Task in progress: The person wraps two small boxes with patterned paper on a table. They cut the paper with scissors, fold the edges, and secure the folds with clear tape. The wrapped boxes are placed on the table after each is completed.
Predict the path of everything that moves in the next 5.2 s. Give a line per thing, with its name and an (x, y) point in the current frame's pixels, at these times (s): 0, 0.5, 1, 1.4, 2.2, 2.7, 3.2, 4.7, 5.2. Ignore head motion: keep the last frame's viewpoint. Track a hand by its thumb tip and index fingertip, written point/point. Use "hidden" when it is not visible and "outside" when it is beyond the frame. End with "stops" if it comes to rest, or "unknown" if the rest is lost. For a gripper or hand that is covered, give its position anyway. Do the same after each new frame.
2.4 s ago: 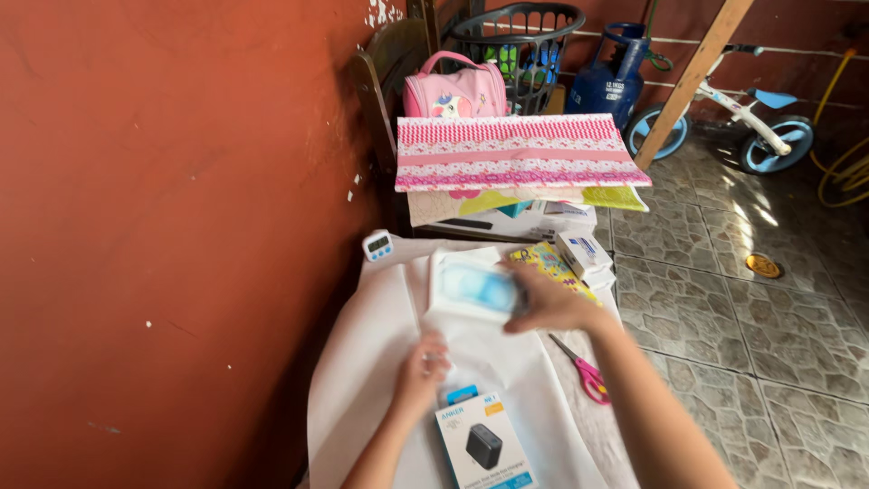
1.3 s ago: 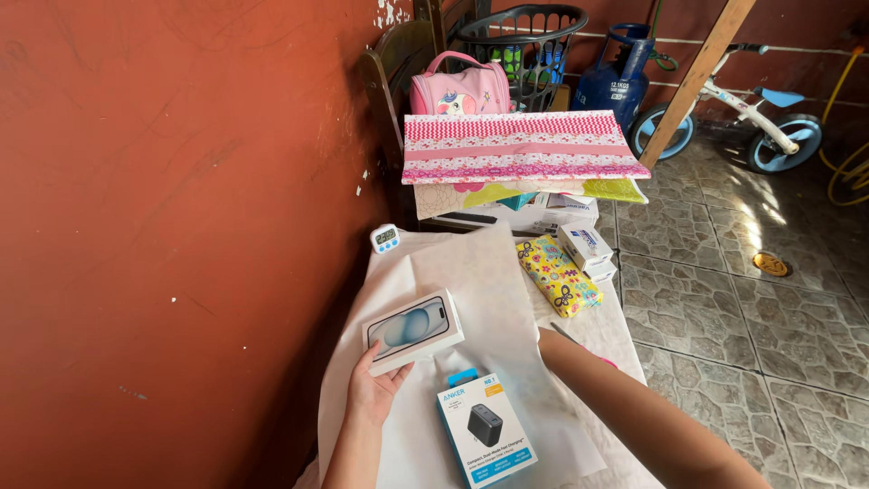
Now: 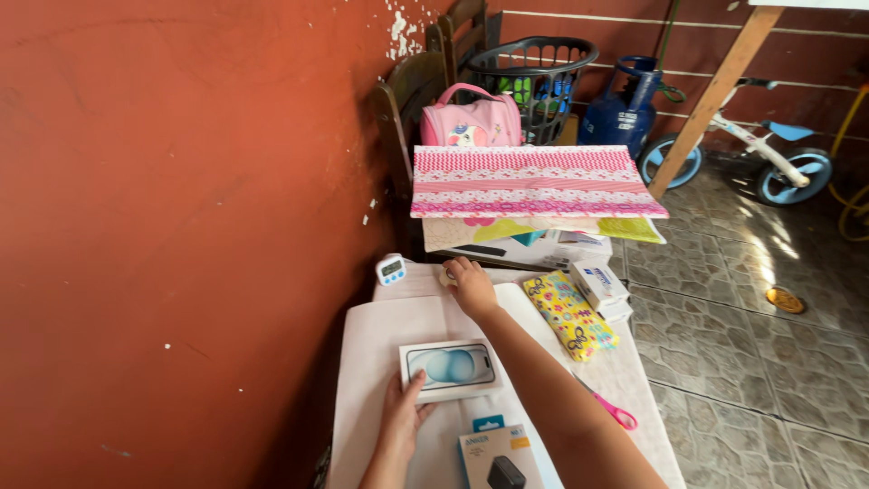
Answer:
white iPhone box: (449, 369) (455, 369) (469, 339) stops
white and blue Anker charger box: (500, 462) (500, 462) (500, 462) (500, 462) outside outside outside hidden hidden
left hand: (421, 372)/(419, 366) (419, 375)/(424, 368) (443, 346)/(420, 326) (456, 426)/(434, 386) outside/(441, 476) outside outside (432, 375)/(428, 379) (434, 361)/(430, 363)
right hand: (451, 288)/(446, 267) (520, 320)/(515, 306) (545, 417)/(531, 383) (522, 439)/(512, 403) (472, 459)/(462, 419) outside/(459, 483) outside (538, 392)/(533, 362) (532, 386)/(541, 386)

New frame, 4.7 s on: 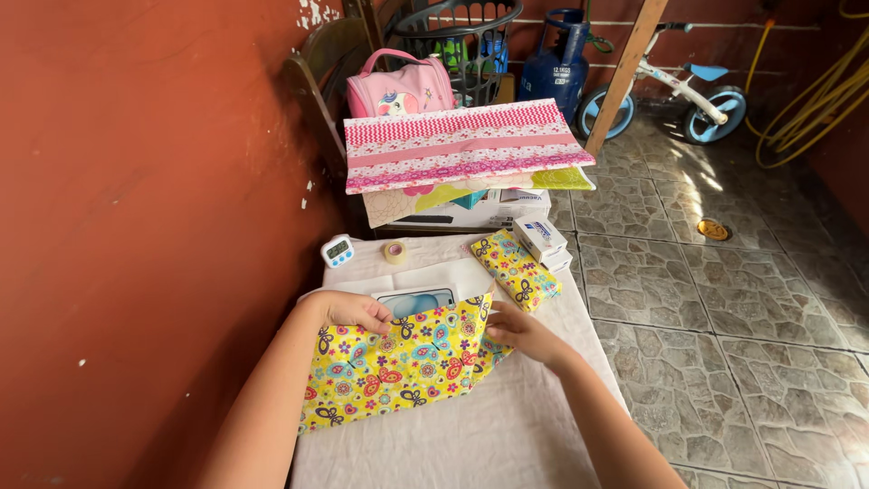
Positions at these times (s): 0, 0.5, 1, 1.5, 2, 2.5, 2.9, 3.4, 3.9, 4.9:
white iPhone box: (415, 302) (415, 302) (415, 302) (415, 302) (415, 302) (423, 309) (445, 316) (472, 343) (469, 352) (472, 353)
white and blue Anker charger box: hidden hidden hidden hidden (432, 427) (415, 422) (394, 412) (345, 377) stops
yellow butterfly wrapping paper with white back: (401, 360) (405, 350) (418, 352) (417, 355) (417, 397) stops
left hand: (387, 334)/(385, 338) (390, 322)/(387, 324) (398, 325)/(395, 323) (397, 324)/(401, 320) (415, 451)/(417, 442) (361, 428)/(400, 409) (435, 460)/(414, 391) (400, 391)/(355, 345) (394, 416)/(375, 348) (362, 396)/(314, 360)
right hand: (491, 334)/(485, 308) (487, 332)/(496, 330) (541, 352)/(539, 348) (531, 346)/(530, 349) (545, 382)/(534, 381) (452, 340)/(448, 285) (462, 362)/(467, 312) (518, 375)/(481, 331) (525, 379)/(519, 306) (425, 404)/(424, 348)

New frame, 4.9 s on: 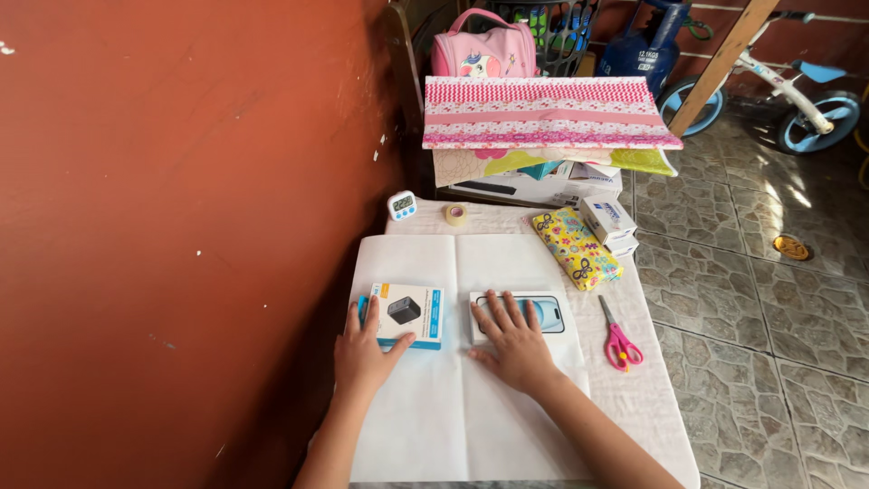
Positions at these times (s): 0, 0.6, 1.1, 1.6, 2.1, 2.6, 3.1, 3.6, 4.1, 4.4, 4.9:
pink-handled scissors: (615, 336) (615, 336) (606, 340) outside outside outside outside outside outside outside (461, 487)
left hand: (412, 336)/(372, 297) (420, 343)/(396, 304) outside/(511, 414) (465, 473)/(473, 458) (458, 485)/(467, 470) (456, 483)/(465, 468) (455, 479)/(462, 466) stops
right hand: (468, 354)/(474, 302) (441, 358)/(442, 311) (614, 358)/(622, 363) (554, 473)/outside outside outside outside outside (480, 482)/outside (479, 468)/outside (474, 450)/(466, 477)

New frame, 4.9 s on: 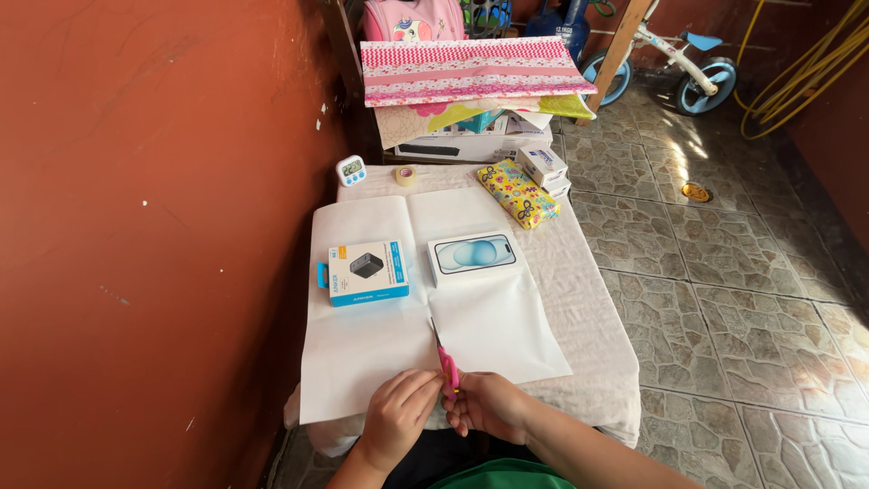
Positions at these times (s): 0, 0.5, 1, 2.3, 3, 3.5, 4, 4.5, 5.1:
pink-handled scissors: (445, 360) (441, 349) (440, 333) (441, 312) (441, 297) (439, 283) (435, 274) (426, 268) (428, 265)
left hand: (434, 392)/(440, 376) (431, 382)/(437, 367) (437, 379)/(439, 366) (441, 387)/(441, 376) (444, 386)/(442, 379) (450, 387)/(448, 382) (448, 392)/(450, 385) (444, 395)/(445, 387) (415, 265)/(401, 233)
right hand: (453, 373)/(449, 396) (446, 362)/(441, 387) (447, 343)/(437, 369) (448, 322)/(448, 339) (448, 305)/(449, 324) (444, 290)/(448, 311) (440, 281)/(446, 301) (432, 272)/(435, 290) (432, 272)/(436, 286)

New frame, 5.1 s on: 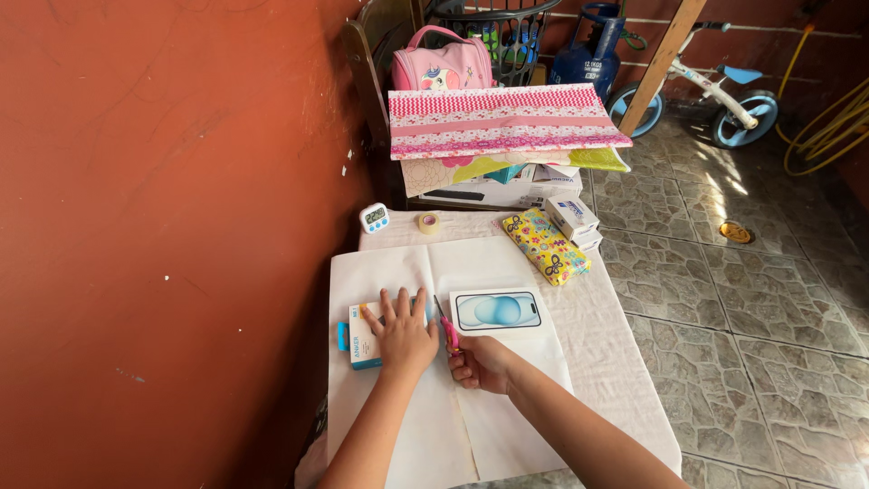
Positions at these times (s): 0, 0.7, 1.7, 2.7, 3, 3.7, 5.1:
yellow butterfly wrapping paper with white back: (445, 356) (442, 351) (450, 364) (460, 355) (461, 355) (465, 350) (497, 357)
pink-handled scissors: (447, 326) (446, 318) (438, 303) (434, 288) (432, 282) (431, 271) (428, 240)
left hand: (433, 325)/(419, 289) (430, 330)/(421, 291) (422, 327)/(418, 294) (421, 296)/(416, 264) stops
right hand: (451, 334)/(455, 350) (448, 323)/(454, 341) (439, 311)/(444, 323) (435, 306)/(437, 315) (433, 298)/(438, 310) (436, 292)/(439, 300) (436, 260)/(434, 271)

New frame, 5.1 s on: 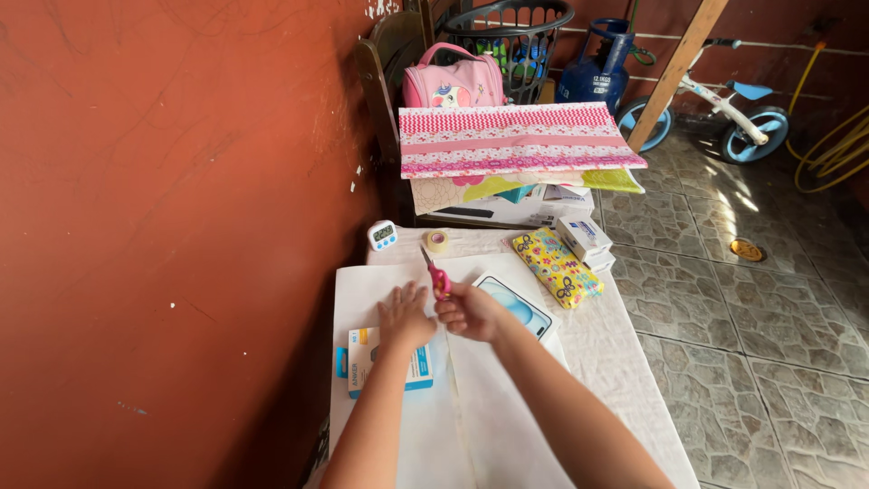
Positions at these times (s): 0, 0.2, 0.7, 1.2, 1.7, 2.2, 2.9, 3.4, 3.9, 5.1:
white iPhone box: (516, 308) (516, 308) (516, 308) (503, 310) (502, 319) (522, 390) (514, 375) (511, 363) stops
yellow butterfly wrapping paper with white back: (482, 380) (482, 380) (482, 380) (482, 380) (522, 378) (516, 334) (511, 343) (503, 336) stops
pink-handled scissors: (436, 274) (504, 293) (614, 353) (645, 345) stops
left hand: (431, 320)/(423, 286) (432, 325)/(423, 290) (464, 325)/(460, 302) (514, 437)/(509, 379) outside/(542, 456) (500, 458)/(526, 438) (477, 407)/(464, 372) (471, 387)/(461, 381) (471, 384)/(461, 373) (468, 376)/(465, 346)
right hand: (443, 285)/(441, 296) (518, 312)/(510, 308) (603, 361)/(618, 351) (517, 347)/(514, 292) (536, 350)/(503, 302) (600, 400)/(573, 373) (578, 398)/(579, 403) (573, 379)/(574, 391) (567, 372)/(568, 382) (562, 367)/(561, 354)

